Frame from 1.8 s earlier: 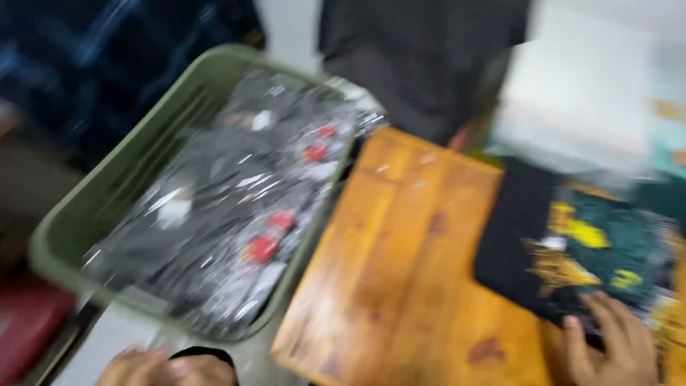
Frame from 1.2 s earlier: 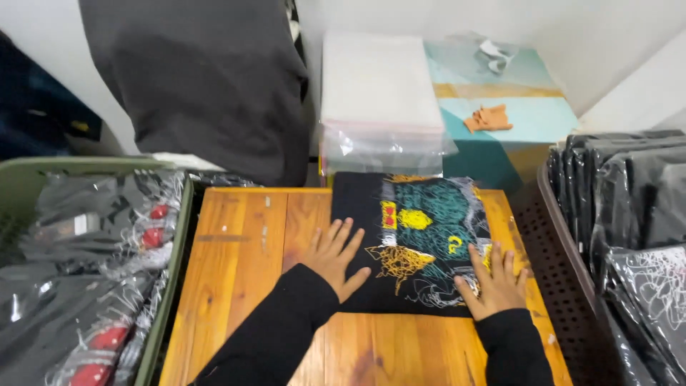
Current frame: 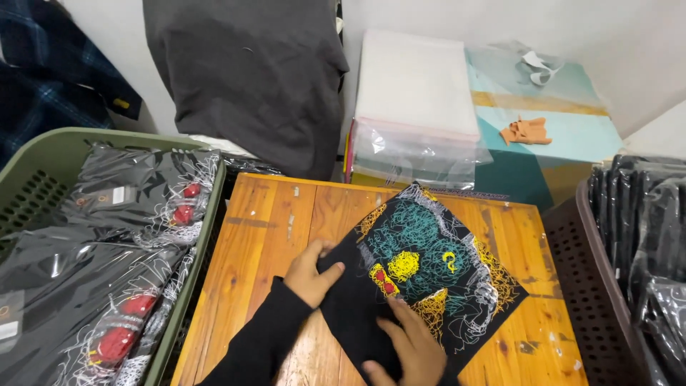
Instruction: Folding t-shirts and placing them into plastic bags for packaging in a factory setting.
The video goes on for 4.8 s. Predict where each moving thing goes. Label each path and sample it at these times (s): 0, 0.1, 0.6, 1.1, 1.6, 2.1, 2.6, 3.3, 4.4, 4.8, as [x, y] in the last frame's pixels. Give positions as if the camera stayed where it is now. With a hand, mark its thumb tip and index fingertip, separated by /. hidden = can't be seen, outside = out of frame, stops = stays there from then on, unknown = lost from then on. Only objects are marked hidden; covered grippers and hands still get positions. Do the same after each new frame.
black printed t-shirt: [413, 284] [425, 285] [399, 284] [372, 295] [405, 291] [391, 283] [378, 292] [375, 300] [374, 310] [383, 290]
left hand: [341, 267]/[337, 256] [357, 274]/[353, 253] [337, 253]/[344, 227] [329, 216]/[342, 206] [328, 218]/[329, 214] [334, 273]/[309, 193] [327, 288]/[286, 228] [352, 259]/[343, 219] [369, 271]/[361, 234] [427, 367]/[407, 340]
right hand: [364, 356]/[375, 324] [340, 357]/[370, 291] [373, 329]/[361, 278] [404, 344]/[396, 289] [469, 299]/[468, 269] [420, 315]/[437, 277] [430, 300]/[438, 269] [405, 306]/[421, 265] [478, 326]/[478, 296] [469, 335]/[458, 316]

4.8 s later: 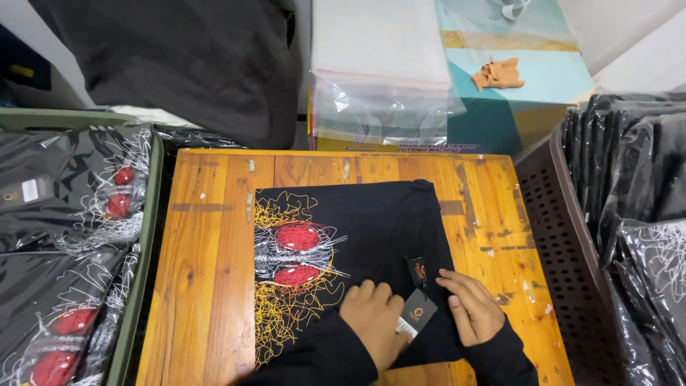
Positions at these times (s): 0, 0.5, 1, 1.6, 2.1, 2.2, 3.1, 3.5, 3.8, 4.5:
clear plastic bag: hidden hidden hidden hidden [384, 100] [383, 97] [383, 107] [392, 194] [392, 267] [352, 277]
left hand: [412, 334]/[390, 311] [326, 255]/[309, 232] [364, 296]/[357, 241] [311, 231]/[282, 194] [322, 125]/[310, 131] [325, 132]/[316, 142] [307, 140]/[291, 127] [286, 214]/[286, 197] [255, 241]/[264, 216] [280, 254]/[260, 207]
right hand: [451, 298]/[439, 280] [433, 297]/[437, 262] [382, 299]/[383, 252] [406, 234]/[411, 199] [450, 136]/[459, 134] [445, 133]/[450, 139] [451, 170]/[454, 173] [460, 270]/[462, 297] [444, 313]/[449, 317] [431, 343]/[434, 307]

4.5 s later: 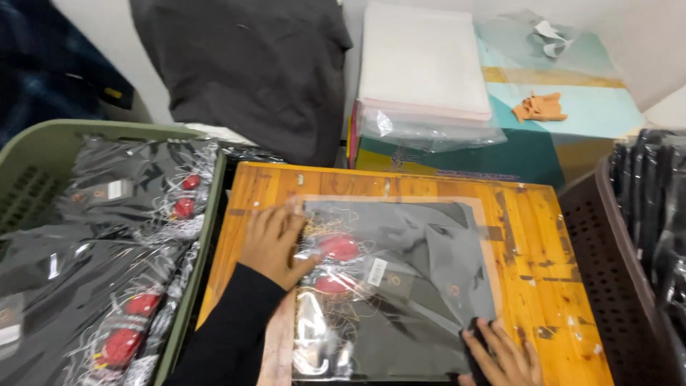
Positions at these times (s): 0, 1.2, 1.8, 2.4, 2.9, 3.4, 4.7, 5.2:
black printed t-shirt: [388, 289] [388, 289] [388, 289] [388, 289] [388, 289] [392, 281] [406, 258] [492, 303]
clear plastic bag: [386, 287] [385, 284] [383, 284] [384, 281] [383, 280] [386, 275] [309, 262] [297, 257]
left hand: [321, 257]/[306, 213] [311, 271]/[306, 226] [311, 269]/[307, 225] [310, 270]/[310, 226] [322, 274]/[326, 234] [335, 297]/[334, 252] [323, 278]/[328, 233] [334, 283]/[319, 237]
right hand: [463, 364]/[468, 328] [501, 356]/[489, 340] [501, 359]/[489, 340] [516, 356]/[509, 342] [508, 360]/[505, 348] [505, 298]/[504, 271] [400, 266]/[407, 232] [528, 327]/[515, 273]

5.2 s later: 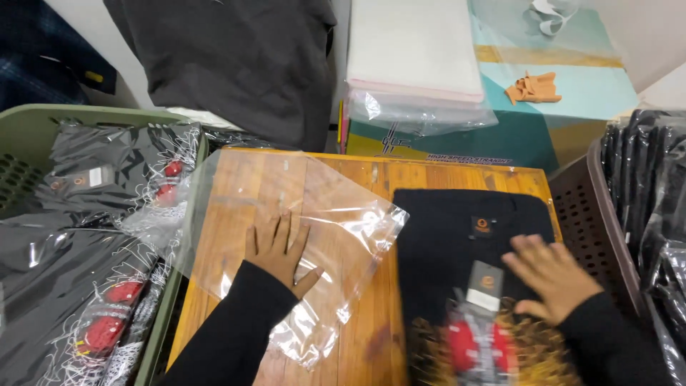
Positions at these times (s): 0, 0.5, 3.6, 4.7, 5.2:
black printed t-shirt: [479, 289] [492, 287] [451, 321] [433, 320] [433, 319]
clear plastic bag: [284, 247] [281, 244] [303, 239] [311, 236] [310, 241]
left hand: [322, 272]/[307, 226] [429, 350]/[438, 326] [348, 285]/[365, 260] [367, 321]/[386, 266] [397, 333]/[399, 267]
right hand: [515, 312]/[503, 260] [556, 262]/[583, 243] [513, 344]/[515, 337] [491, 362]/[482, 364] [490, 358]/[476, 355]

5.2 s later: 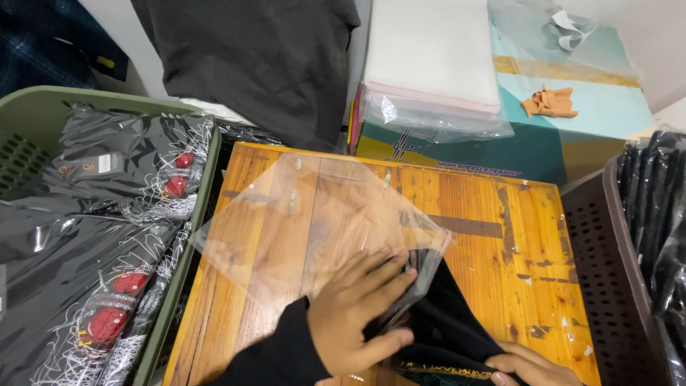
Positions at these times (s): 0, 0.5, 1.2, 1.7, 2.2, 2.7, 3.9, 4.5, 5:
black printed t-shirt: [439, 327] [419, 315] [426, 294] [433, 290] [425, 274] [440, 279] [413, 279] [404, 295] [402, 293]
clear plastic bag: [327, 241] [349, 231] [350, 201] [372, 207] [382, 212] [420, 199] [384, 226] [368, 254] [368, 254]
left hand: [412, 341]/[416, 273] [432, 357]/[463, 317] [398, 323]/[345, 252] [394, 339]/[428, 276] [448, 331]/[462, 300] [353, 285]/[339, 247] [372, 314]/[325, 268] [358, 345]/[313, 294] [363, 356]/[321, 289]
right hand: [496, 370]/[481, 366] [484, 373]/[476, 367] [477, 356]/[474, 348] [483, 347]/[475, 347] [465, 344]/[456, 336] [475, 332]/[475, 328] [463, 320]/[454, 316] [369, 367]/[372, 296] [380, 336]/[370, 334]

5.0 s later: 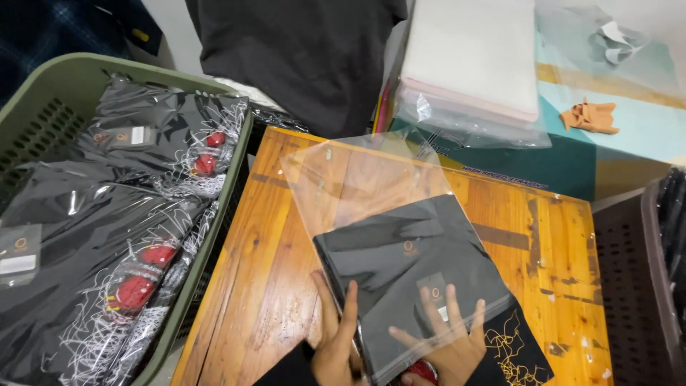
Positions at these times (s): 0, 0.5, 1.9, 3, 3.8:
black printed t-shirt: [423, 295] [419, 288] [394, 300] [396, 297] [393, 305]
left hand: [380, 352]/[344, 282] [360, 332]/[308, 273] [401, 344]/[404, 338] [446, 328]/[433, 349] [310, 284]/[310, 291]
right hand: [397, 334]/[391, 332] [528, 292]/[524, 284] [403, 372]/outside [408, 259]/[451, 233] [508, 319]/[502, 319]

